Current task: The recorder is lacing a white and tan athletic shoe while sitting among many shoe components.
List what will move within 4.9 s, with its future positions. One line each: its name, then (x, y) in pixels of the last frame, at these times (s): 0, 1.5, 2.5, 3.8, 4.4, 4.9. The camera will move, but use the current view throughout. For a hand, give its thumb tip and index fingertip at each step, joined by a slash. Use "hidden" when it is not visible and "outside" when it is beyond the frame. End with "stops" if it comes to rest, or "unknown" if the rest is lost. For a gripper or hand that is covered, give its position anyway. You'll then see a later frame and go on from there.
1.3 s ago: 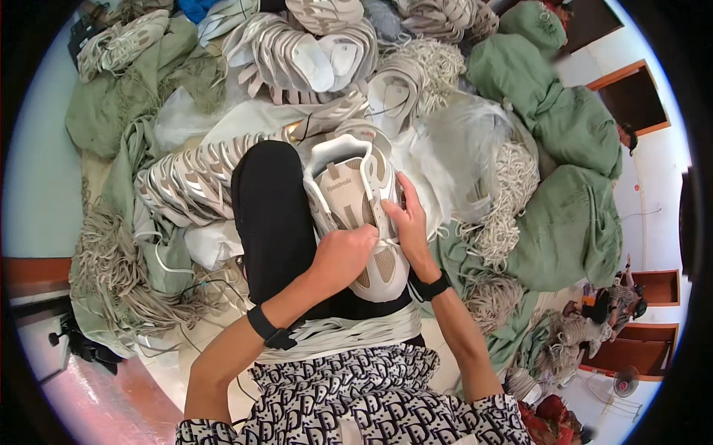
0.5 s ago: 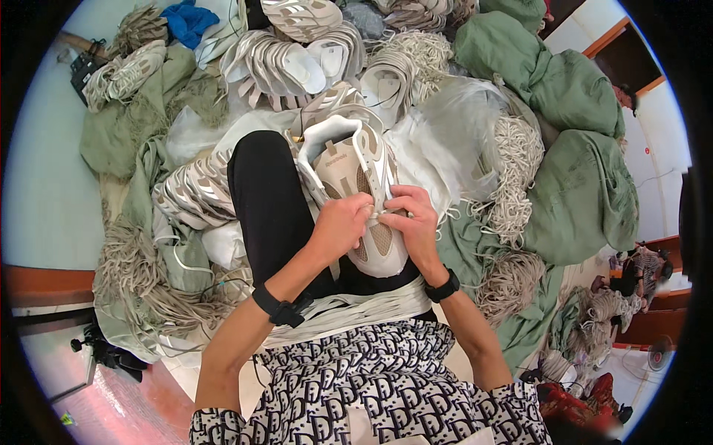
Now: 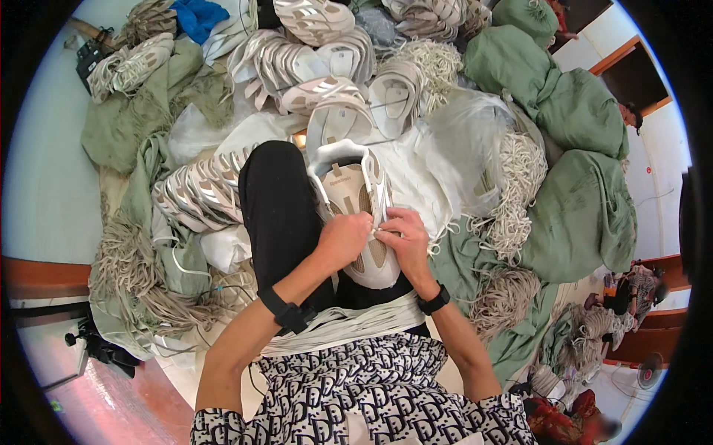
white and tan athletic shoe upper: (356, 211) (340, 208) (339, 201) (335, 196) (335, 184) (335, 187)
flat off-white shoelace: (374, 231) (354, 225) (343, 224) (329, 222) (324, 209) (335, 203)
left hand: (367, 223)/(369, 222) (346, 221)/(352, 220) (337, 217)/(335, 221) (300, 213)/(307, 204) (297, 194)/(306, 195) (253, 155)/(265, 149)
right hand: (381, 234)/(385, 226) (367, 221)/(371, 218) (353, 226)/(355, 215) (340, 214)/(338, 211) (319, 208)/(304, 180) (320, 182)/(323, 177)

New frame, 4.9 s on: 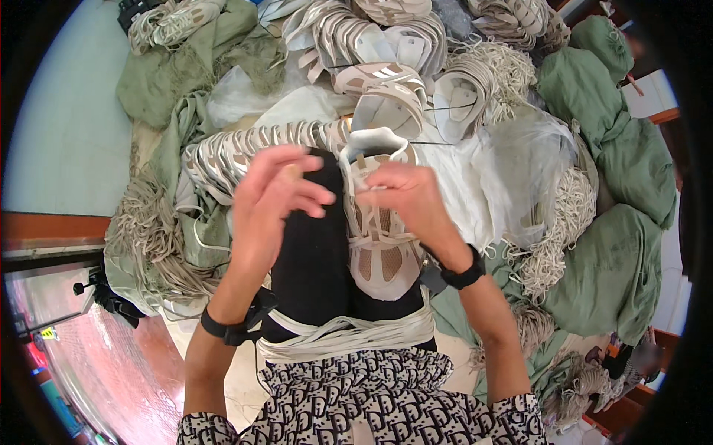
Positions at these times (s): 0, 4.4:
white and tan athletic shoe upper: (381, 217) (396, 222)
flat off-white shoelace: (377, 236) (449, 225)
left hand: (288, 164)/(305, 155) (413, 254)/(413, 246)
right hand: (365, 203)/(369, 197) (628, 62)/(614, 63)

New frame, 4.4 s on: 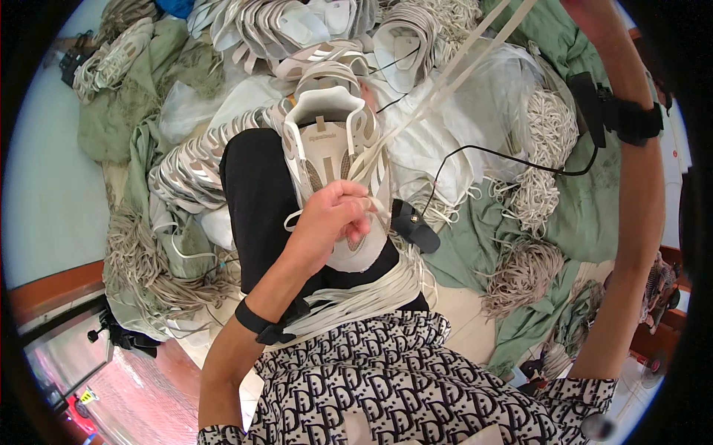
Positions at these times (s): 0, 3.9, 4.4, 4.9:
white and tan athletic shoe upper: (338, 178) (347, 165) (354, 181) (344, 177)
flat off-white shoelace: (373, 161) hidden (387, 182) (349, 190)
left hand: (363, 207)/(364, 199) (357, 267)/(365, 242) (369, 178)/(377, 157) (125, 158)/(131, 155)

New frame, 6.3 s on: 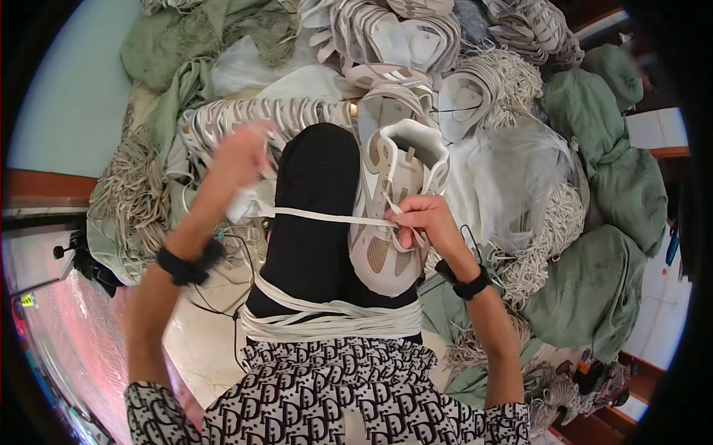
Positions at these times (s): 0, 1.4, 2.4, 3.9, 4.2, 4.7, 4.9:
white and tan athletic shoe upper: (396, 206) (390, 205) (378, 205) (378, 206) (383, 202) (400, 205) (402, 195)
flat off-white shoelace: (384, 222) (378, 228) (386, 233) (398, 236) (402, 232) (400, 217) (402, 203)
left hand: (267, 143)/(274, 134) (365, 215)/(363, 213) (369, 221)/(363, 225) (395, 217)/(393, 218) (390, 217)/(392, 212) (397, 192)/(407, 188) (223, 104)/(223, 99)
right hand: (396, 216)/(393, 221) (392, 224)/(387, 222) (403, 235)/(399, 231) (404, 238)/(411, 236) (408, 234)/(422, 205) (389, 222)/(385, 217) (526, 183)/(517, 182)

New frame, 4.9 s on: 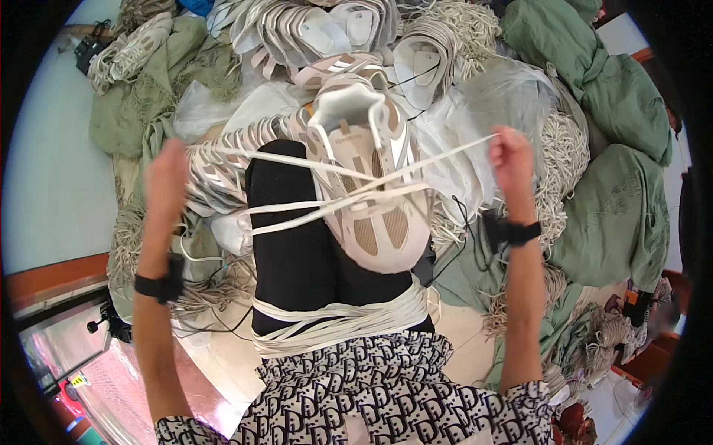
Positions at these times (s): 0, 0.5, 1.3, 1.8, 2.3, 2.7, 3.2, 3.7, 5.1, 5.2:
white and tan athletic shoe upper: (365, 184) (366, 186) (364, 186) (368, 185) (364, 188) (363, 188) (364, 188) (366, 185) (343, 199) (357, 193)
flat off-white shoelace: (365, 191) (369, 198) (366, 199) (369, 195) (369, 200) (369, 199) (364, 187) (370, 195) (338, 208) (357, 205)
left hand: (182, 154)/(180, 150) (248, 193)/(252, 177) (330, 219)/(336, 207) (330, 200)/(341, 189) (347, 204)/(353, 194) (347, 212)/(350, 207) (358, 209)/(364, 197) (334, 198)/(344, 182) (179, 180)/(178, 181) (202, 184)/(201, 182)
right hand: (504, 129)/(494, 131) (495, 146)/(498, 133) (435, 147)/(429, 139) (467, 147)/(464, 129) (383, 195)/(375, 182) (379, 197)/(369, 180) (372, 194)/(361, 181) (412, 190)/(413, 178) (379, 217)/(381, 220) (386, 215)/(392, 218)

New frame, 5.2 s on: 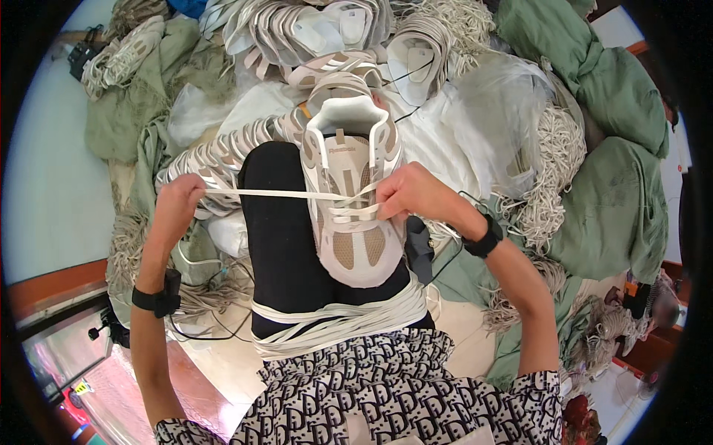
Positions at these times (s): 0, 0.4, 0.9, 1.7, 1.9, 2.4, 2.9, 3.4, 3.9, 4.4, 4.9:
white and tan athletic shoe upper: (352, 192) (340, 204) (354, 193) (358, 188) (355, 189) (350, 196) (349, 197) (354, 192) (359, 191) (376, 191) (366, 192)
flat off-white shoelace: (352, 205) (330, 214) (351, 201) (362, 197) (359, 199) (349, 205) (348, 207) (349, 200) (355, 199) (376, 192) (352, 201)
left hand: (196, 188)/(195, 187) (161, 200)/(160, 196) (158, 142)/(160, 125) (323, 192)/(317, 186) (302, 201)/(297, 199) (312, 205)/(311, 185) (288, 215)/(285, 215) (264, 197)/(258, 190) (117, 170)/(123, 161) (54, 214)/(58, 209) (122, 201)/(123, 182)
right hand: (382, 214)/(387, 216) (387, 196)/(388, 197) (383, 197)/(372, 172) (440, 157)/(441, 156) (404, 163)/(398, 166) (376, 191)/(374, 195) (392, 184)/(386, 184) (478, 138)/(469, 124) (596, 147)/(590, 135) (659, 221)/(657, 214) (518, 125)/(511, 114)

